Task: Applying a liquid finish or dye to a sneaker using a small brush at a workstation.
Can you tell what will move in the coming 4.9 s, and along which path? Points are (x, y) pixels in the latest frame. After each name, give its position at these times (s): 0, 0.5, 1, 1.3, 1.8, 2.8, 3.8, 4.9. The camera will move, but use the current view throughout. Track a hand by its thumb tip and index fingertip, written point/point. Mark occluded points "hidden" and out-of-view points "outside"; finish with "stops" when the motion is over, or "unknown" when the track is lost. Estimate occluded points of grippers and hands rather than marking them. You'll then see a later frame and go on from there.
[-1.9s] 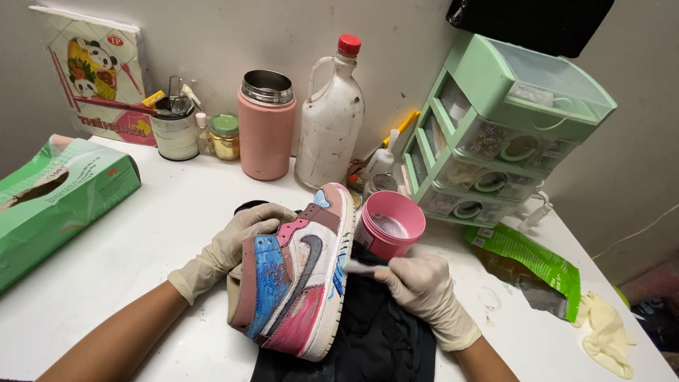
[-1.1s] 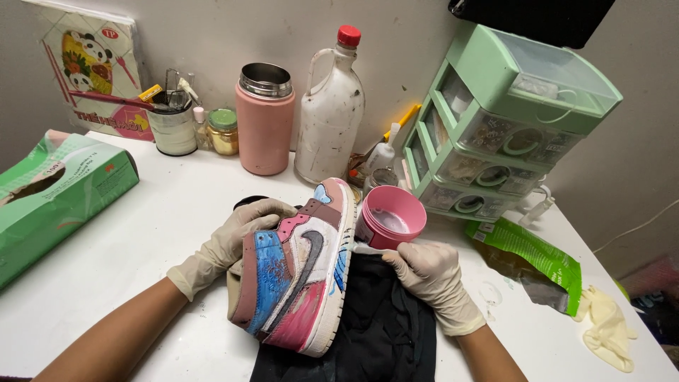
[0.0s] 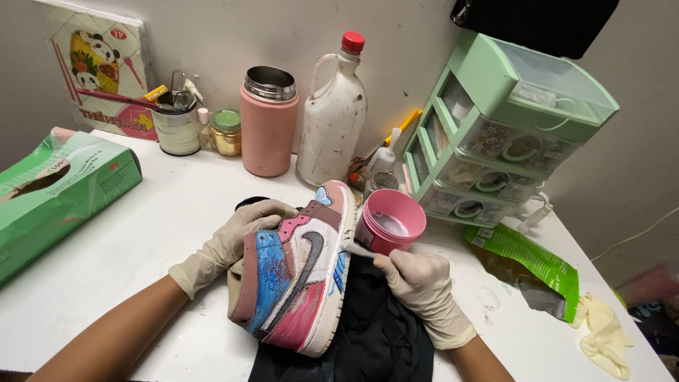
white toothbrush: (367, 253) (369, 262) (357, 283) (365, 257) (360, 280) (359, 280) (362, 256) (358, 270)
right hand: (377, 262)/(402, 277) (375, 267)/(401, 278) (364, 285)/(393, 289) (373, 264)/(399, 277) (367, 282)/(395, 289) (366, 282)/(393, 287) (371, 264)/(395, 276) (367, 272)/(392, 281)

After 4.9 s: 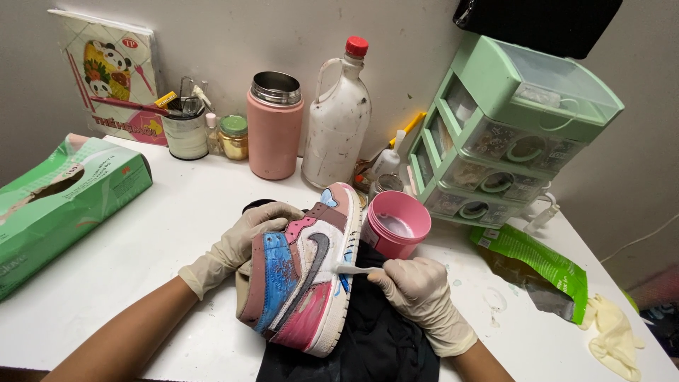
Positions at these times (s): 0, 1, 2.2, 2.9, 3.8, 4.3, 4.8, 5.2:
white toothbrush: (363, 271) (395, 237) (418, 217) (427, 228) (435, 213) (440, 211) (452, 210) (451, 210)
right hand: (372, 273)/(397, 282) (403, 250)/(417, 225) (436, 227)/(434, 223) (470, 217)/(438, 222) (453, 224)/(447, 228) (456, 223)/(450, 227) (466, 221)/(460, 227) (465, 221)/(456, 220)

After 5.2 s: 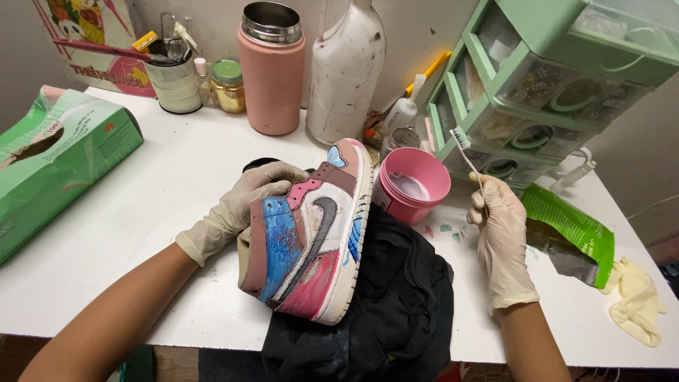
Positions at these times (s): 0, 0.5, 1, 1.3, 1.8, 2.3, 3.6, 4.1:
white toothbrush: (471, 166) (482, 173) (487, 170) (499, 172) (494, 170) (429, 189) stops
right hand: (487, 179)/(477, 177) (491, 176)/(468, 169) (489, 181)/(468, 169) (473, 185)/(468, 181) (473, 184)/(462, 189) (452, 201)/(458, 184) (550, 243)/(528, 236) (546, 254)/(525, 241)

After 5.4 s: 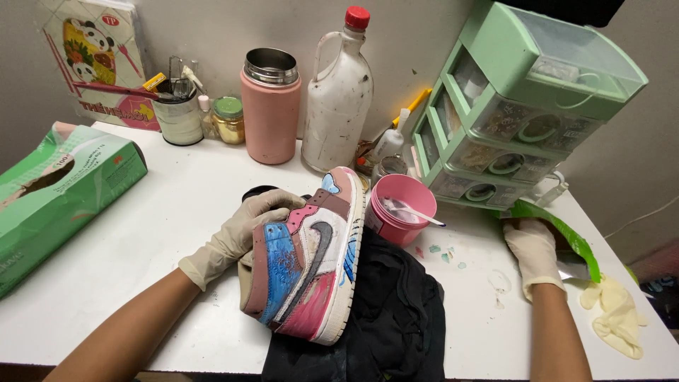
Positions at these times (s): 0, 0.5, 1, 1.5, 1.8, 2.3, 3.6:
right hand: (506, 223)/(508, 238) (502, 222)/(511, 238) (501, 227)/(511, 230) (497, 224)/(507, 231) (494, 230)/(510, 229) (503, 228)/(531, 224) (513, 223)/(519, 234)

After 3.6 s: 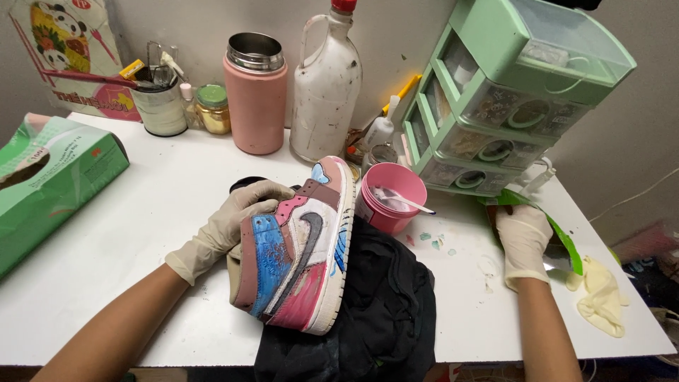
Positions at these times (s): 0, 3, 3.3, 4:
painted high-top sneaker: (298, 249) (310, 244) stops

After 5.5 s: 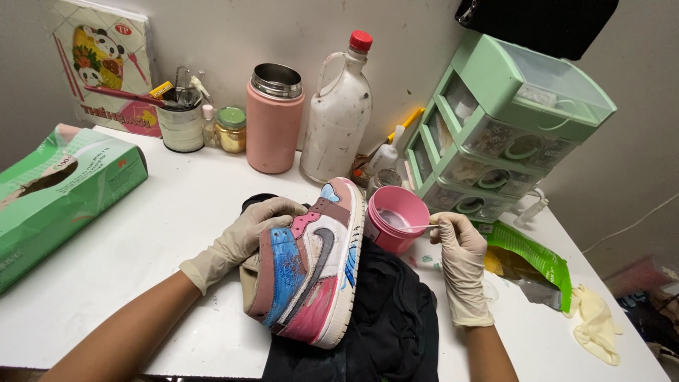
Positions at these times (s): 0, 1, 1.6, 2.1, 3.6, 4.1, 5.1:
yellow dried fruit slice: (493, 262) (493, 262) (493, 262) (493, 262) (493, 262) (502, 264) (511, 264)
right hand: (440, 214)/(433, 217) (442, 213)/(442, 217) (451, 217)/(454, 200) (521, 241)/(595, 230) (492, 267)/(537, 243) (495, 267)/(539, 246) (515, 268)/(555, 251)

